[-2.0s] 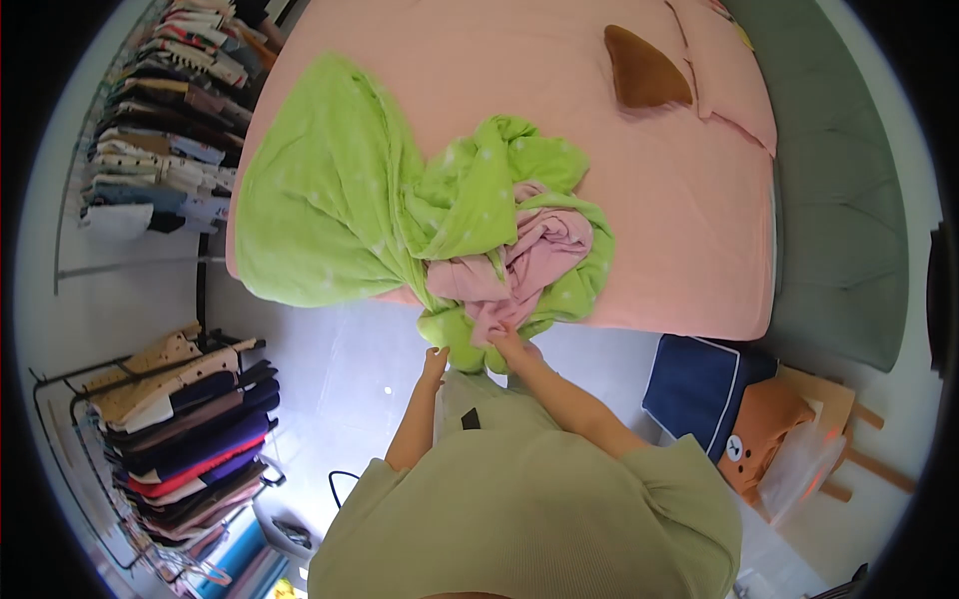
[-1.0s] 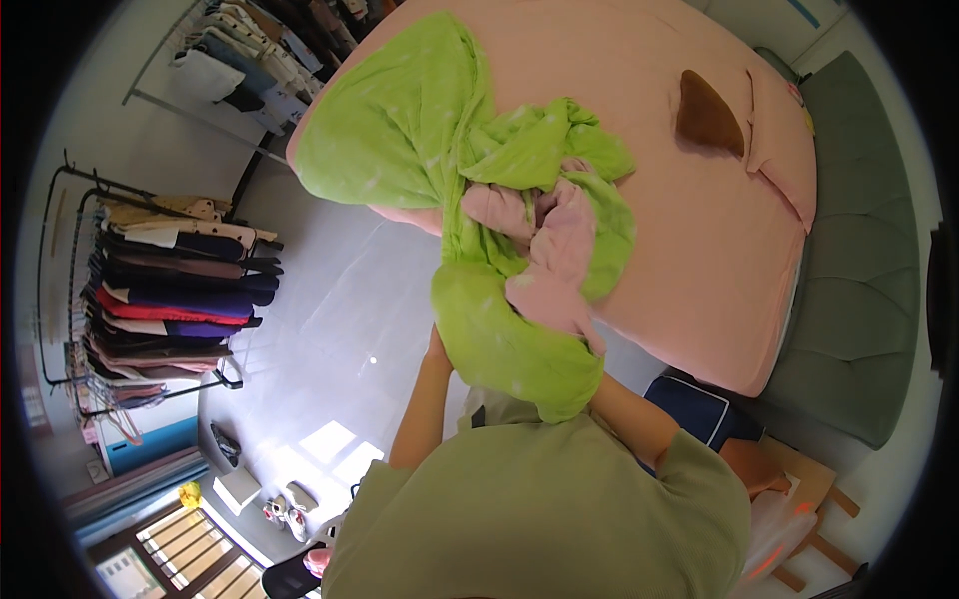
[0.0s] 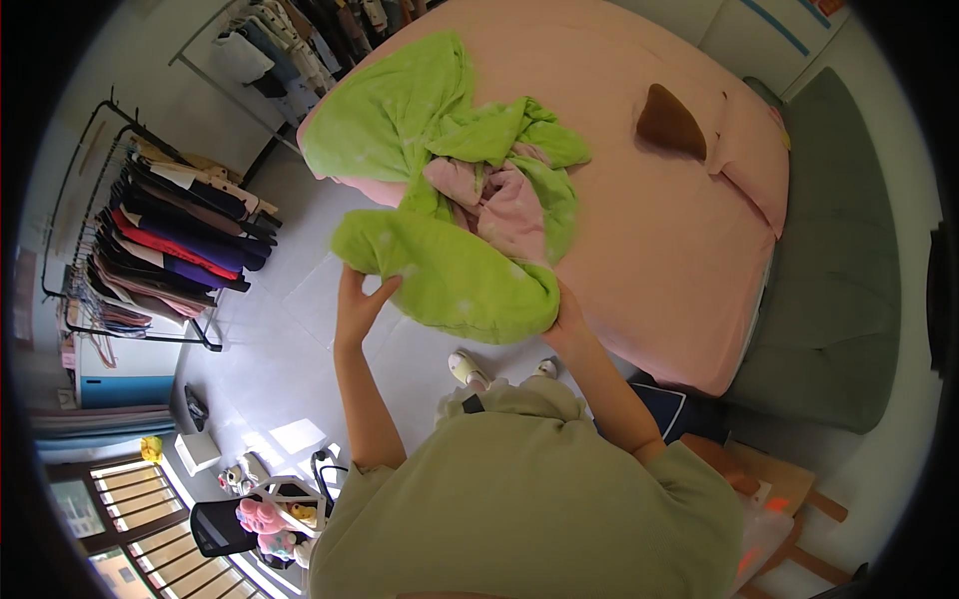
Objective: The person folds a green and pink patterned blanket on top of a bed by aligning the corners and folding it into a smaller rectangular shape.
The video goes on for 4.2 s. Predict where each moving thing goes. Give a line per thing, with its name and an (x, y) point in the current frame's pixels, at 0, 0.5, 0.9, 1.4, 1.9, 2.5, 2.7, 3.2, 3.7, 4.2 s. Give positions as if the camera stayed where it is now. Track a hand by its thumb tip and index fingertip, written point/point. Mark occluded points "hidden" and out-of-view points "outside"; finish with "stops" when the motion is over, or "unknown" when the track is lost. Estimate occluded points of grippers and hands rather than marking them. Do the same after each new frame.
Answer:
green and pink patterned blanket: (457, 187) (459, 242) (440, 259) (380, 270) (436, 250) (407, 298) (411, 290) (413, 286) (439, 276) (516, 240)
left hand: (392, 282)/(374, 243) (279, 384)/(273, 342) (210, 470)/(188, 413) (250, 346)/(261, 292) (391, 263)/(419, 236) (254, 381)/(260, 330) (248, 408)/(247, 355) (215, 467)/(202, 412) (243, 392)/(243, 336) (402, 266)/(435, 253)
right hand: (545, 270)/(523, 265) (556, 364)/(528, 342) (514, 295)/(495, 319) (538, 257)/(536, 245) (605, 321)/(624, 308) (498, 302)/(510, 299) (524, 299)/(523, 301) (579, 221)/(559, 211) (710, 303)/(720, 303) (746, 399)/(750, 403)

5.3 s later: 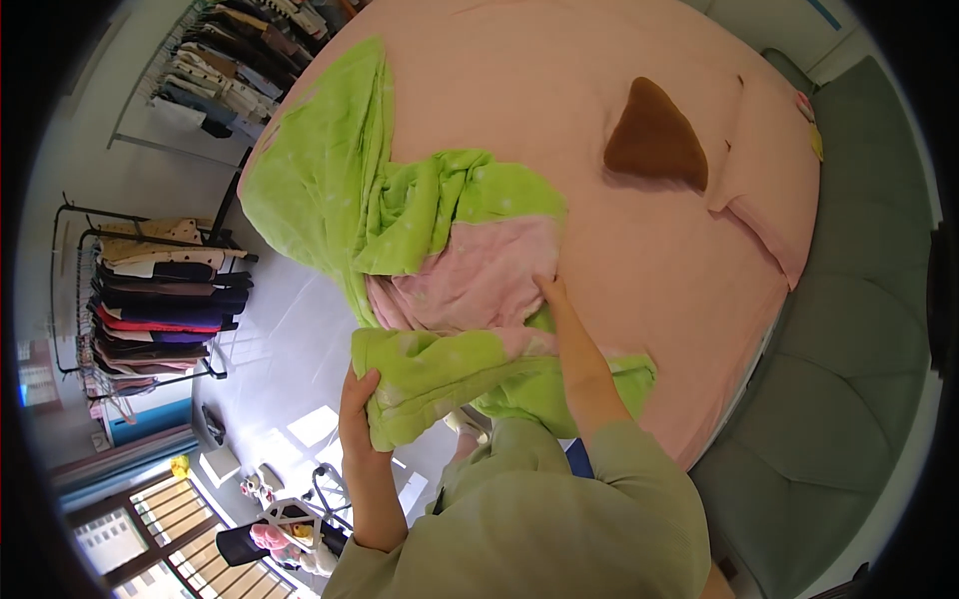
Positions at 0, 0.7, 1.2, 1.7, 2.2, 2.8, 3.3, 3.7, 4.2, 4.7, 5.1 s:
green and pink patterned blanket: (420, 247) (460, 318) (442, 284) (439, 291) (460, 288) (474, 311) (416, 432) (379, 471) (379, 491) (372, 489) (341, 560)
left hand: (374, 375)/(376, 339) (386, 420)/(395, 378) (379, 502)/(407, 464) (453, 437)/(454, 427) (516, 425)/(500, 403) (453, 394)/(468, 389) (463, 495)/(481, 482) (423, 515)/(451, 515) (388, 545)/(419, 538) (279, 575)/(301, 580) (204, 573)/(208, 583)
right hand: (533, 274)/(544, 269) (732, 334)/(713, 304) (517, 455)/(521, 436) (581, 380)/(607, 376) (566, 355)/(577, 349) (642, 379)/(634, 376) (482, 527)/(454, 520) (457, 552)/(427, 548) (459, 521)/(478, 526) (504, 467)/(516, 458) (558, 523)/(560, 528)

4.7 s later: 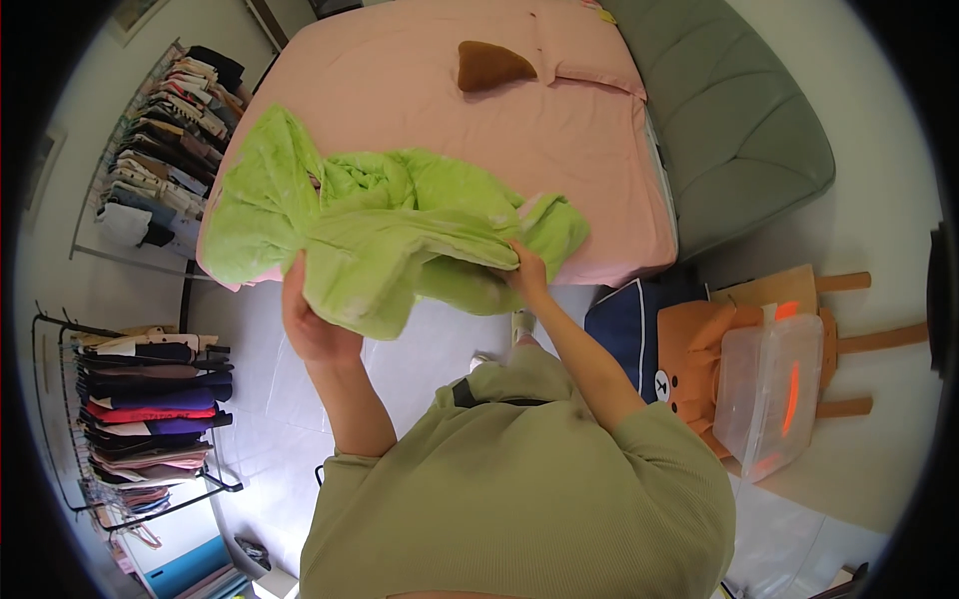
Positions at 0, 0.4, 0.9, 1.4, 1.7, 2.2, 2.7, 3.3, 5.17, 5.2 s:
green and pink patterned blanket: (382, 225) (366, 232) (357, 239) (348, 251) (349, 265) (347, 263) (363, 226) (396, 236) (518, 173) (520, 168)
left hand: (289, 268)/(320, 226) (181, 275)/(193, 225) (172, 275)/(180, 236) (164, 320)/(167, 296) (153, 308)/(155, 284) (168, 270)/(175, 239) (229, 240)/(238, 212) (316, 186)/(343, 162) (543, 168)/(539, 167) (541, 165)/(537, 164)
right hand: (504, 266)/(506, 243) (564, 224)/(565, 215) (460, 271)/(455, 249) (410, 309)/(408, 298) (425, 387)/(424, 384) (397, 396)/(402, 407) (557, 250)/(559, 252) (561, 308)/(562, 321) (747, 178)/(746, 175) (747, 176)/(746, 173)

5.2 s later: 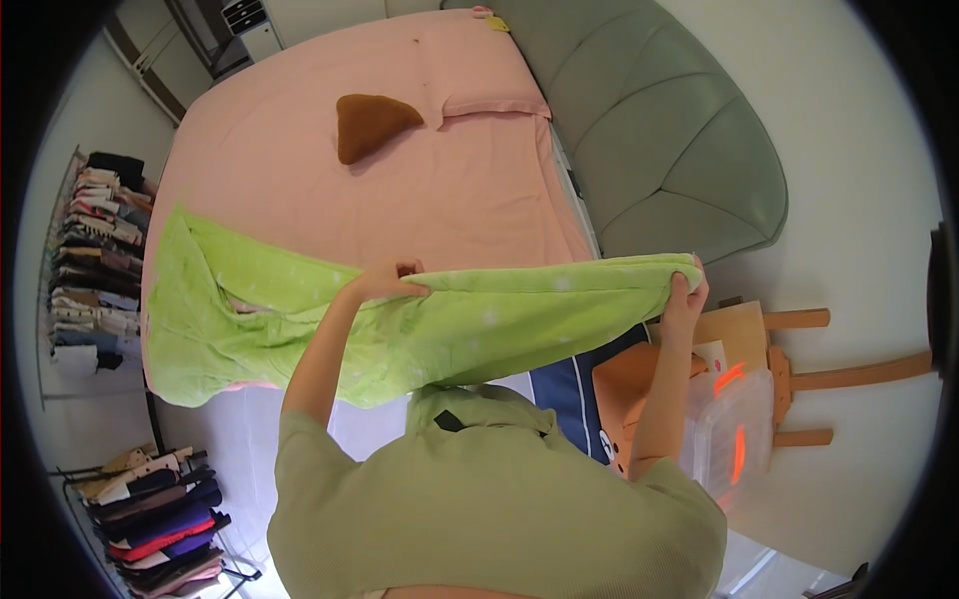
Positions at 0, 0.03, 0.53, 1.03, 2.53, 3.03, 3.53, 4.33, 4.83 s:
green and pink patterned blanket: (393, 329) (393, 324) (380, 270) (444, 169) (419, 239) (402, 253) (402, 267) (410, 275) (402, 287)
left hand: (426, 290)/(424, 284) (423, 288)/(421, 282) (381, 214)/(386, 202) (435, 103)/(428, 99) (499, 282)/(505, 262) (445, 315)/(452, 305) (456, 369)/(460, 365) (480, 361)/(472, 357) (475, 340)/(472, 336)
right hand: (674, 269)/(673, 262) (674, 264)/(673, 258) (674, 234)/(670, 234) (664, 121)/(662, 126) (541, 303)/(540, 301) (517, 328)/(509, 331) (489, 372)/(490, 357) (493, 397)/(490, 374) (464, 414)/(465, 395)

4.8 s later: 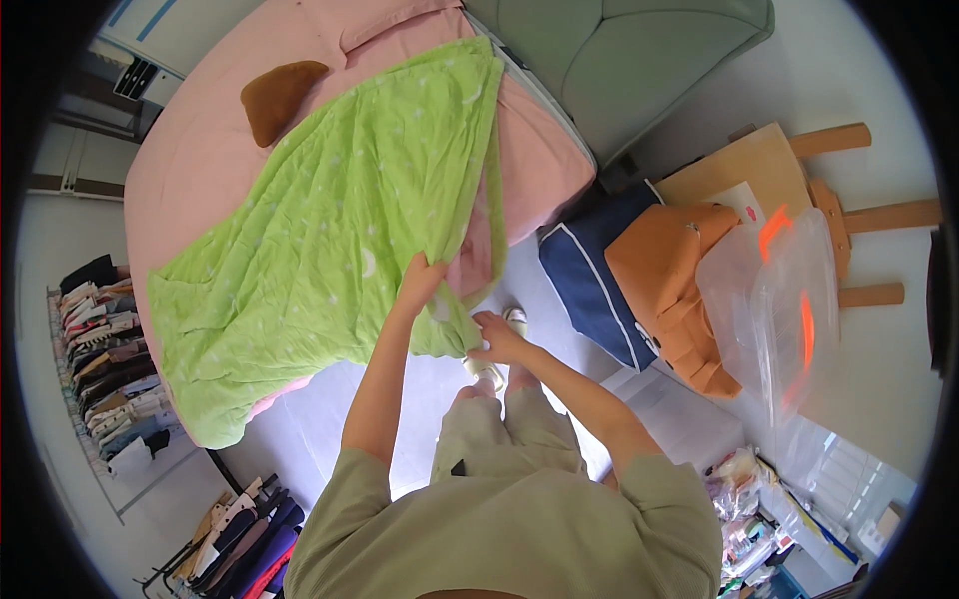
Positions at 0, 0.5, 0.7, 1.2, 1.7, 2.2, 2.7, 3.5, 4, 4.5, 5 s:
green and pink patterned blanket: (345, 240) (350, 244) (349, 238) (359, 237) (345, 236) (348, 233) (367, 239) (346, 254) (349, 252) (354, 239) (354, 239)
left hand: (443, 265)/(442, 260) (422, 341)/(423, 350) (427, 351)/(447, 345) (448, 368)/(470, 360) (461, 355)/(480, 352) (452, 328)/(482, 314) (366, 356)/(363, 340) (449, 365)/(452, 355) (484, 316)/(500, 311) (382, 278)/(399, 277) (379, 222)/(388, 222)
right hand: (468, 351)/(463, 329) (474, 370)/(475, 349) (444, 400)/(444, 376) (508, 383)/(494, 375) (502, 328)/(480, 320) (573, 315)/(560, 305) (678, 243)/(692, 254) (555, 317)/(549, 314) (541, 306)/(539, 298) (488, 294)/(488, 283) (494, 186)/(494, 175)

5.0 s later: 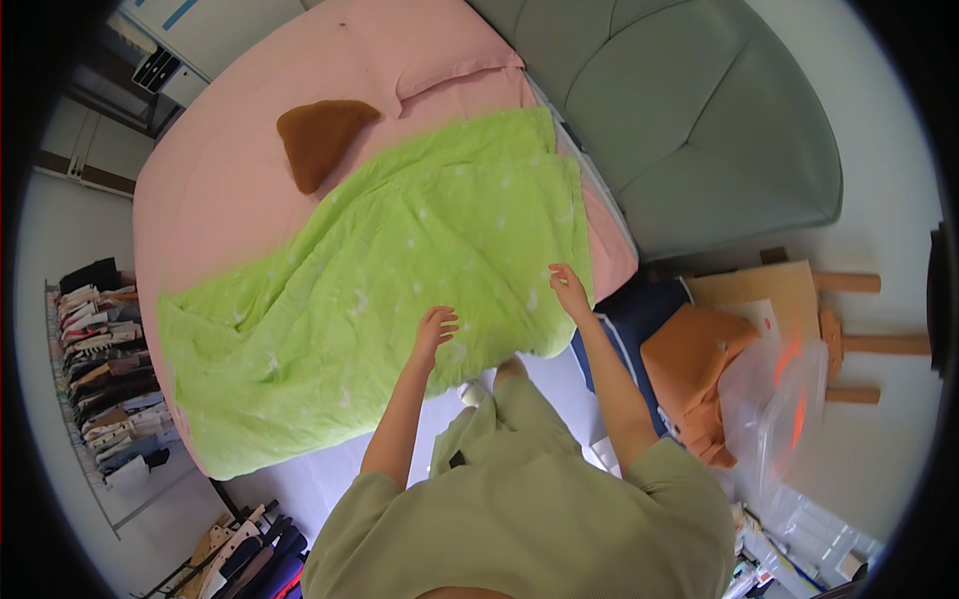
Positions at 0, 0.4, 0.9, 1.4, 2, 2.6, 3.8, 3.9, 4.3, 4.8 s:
green and pink patterned blanket: (390, 285) (402, 286) (416, 296) (423, 276) (426, 294) (424, 291) (391, 273) (382, 277) (411, 268) (387, 266)
left hand: (446, 311)/(451, 309) (436, 228)/(432, 215) (420, 208)/(420, 186) (358, 155)/(352, 160) (389, 157)/(383, 157) (406, 159)/(400, 144) (499, 65)/(497, 63) (499, 74)/(496, 71) (525, 89)/(524, 86) (462, 67)/(456, 74)
right hand: (551, 279)/(550, 267) (567, 215)/(577, 206) (566, 181)/(569, 180) (582, 124)/(585, 119) (544, 123)/(551, 122) (540, 130)/(548, 129) (535, 297)/(536, 291) (536, 324)/(541, 315) (533, 354)/(539, 340) (557, 300)/(561, 298)

